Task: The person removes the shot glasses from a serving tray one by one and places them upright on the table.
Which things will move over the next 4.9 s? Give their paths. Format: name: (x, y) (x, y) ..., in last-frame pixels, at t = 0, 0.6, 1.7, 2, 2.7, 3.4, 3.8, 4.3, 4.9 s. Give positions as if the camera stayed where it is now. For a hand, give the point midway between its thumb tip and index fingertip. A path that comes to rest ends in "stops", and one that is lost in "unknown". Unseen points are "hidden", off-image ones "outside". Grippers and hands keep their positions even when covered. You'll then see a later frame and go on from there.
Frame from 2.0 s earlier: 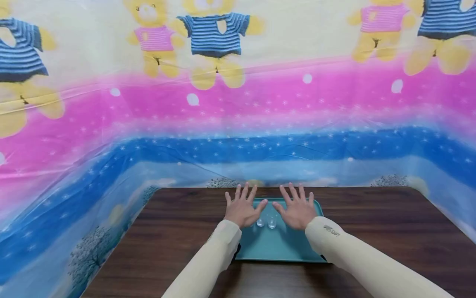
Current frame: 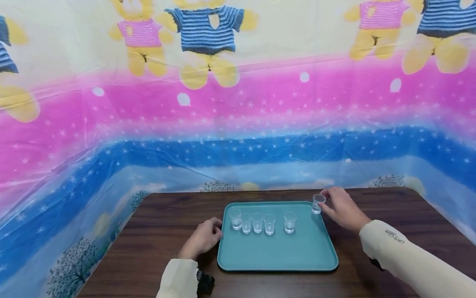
clear shot glass: (289, 223) (289, 223) (289, 223) (289, 223) (296, 218) (326, 209) stops
right hand: (311, 198) (317, 195) (290, 211) (284, 213) (289, 210) (318, 202) (321, 203) (318, 200) (291, 207)

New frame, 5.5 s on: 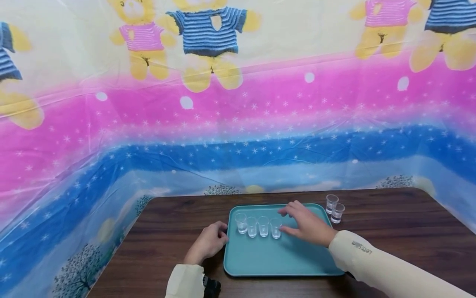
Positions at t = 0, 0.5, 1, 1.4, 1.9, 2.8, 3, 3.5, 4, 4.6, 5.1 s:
clear shot glass: (276, 229) (276, 228) (293, 222) (320, 220) (340, 221) stops
right hand: (273, 218) (268, 220) (284, 215) (308, 212) (329, 211) (322, 210) (314, 210) (284, 212) (267, 215) (255, 217) (259, 217)

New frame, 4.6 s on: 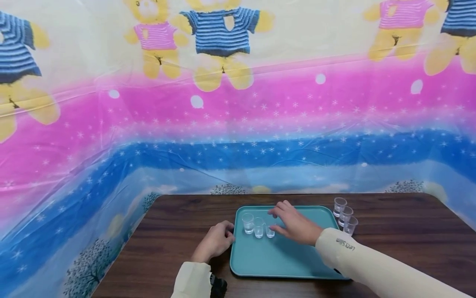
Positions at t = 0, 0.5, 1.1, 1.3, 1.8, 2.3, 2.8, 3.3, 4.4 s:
clear shot glass: (270, 228) (273, 226) (300, 221) (315, 219) (341, 226) (354, 232) (359, 235) stops
right hand: (263, 218) (266, 217) (292, 213) (306, 212) (333, 217) (344, 223) (348, 225) (340, 219) (286, 214)

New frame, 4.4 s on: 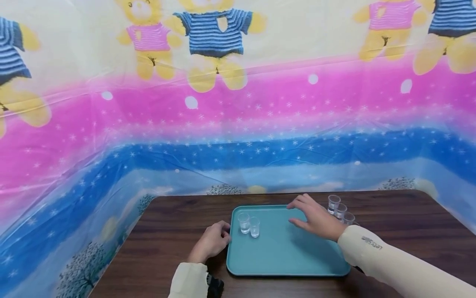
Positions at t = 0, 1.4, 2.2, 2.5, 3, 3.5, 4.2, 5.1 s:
clear shot glass: (254, 228) (260, 226) (301, 221) (319, 221) (342, 229) (360, 242) (362, 245) hidden
right hand: (281, 212) (253, 217) (294, 214) (310, 214) (332, 221) (349, 232) (348, 230) (309, 224)

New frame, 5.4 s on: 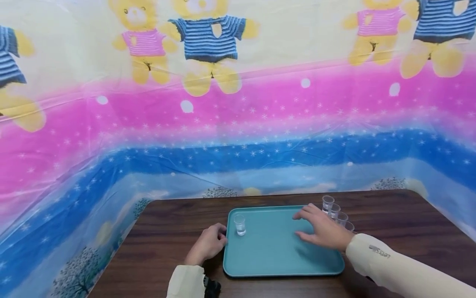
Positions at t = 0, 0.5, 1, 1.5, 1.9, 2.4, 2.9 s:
clear shot glass: (240, 225) (240, 225) (240, 225) (243, 226) (262, 224) (300, 226) (324, 231)
right hand: (287, 223) (257, 218) (234, 216) (234, 217) (253, 215) (288, 216) (313, 221)

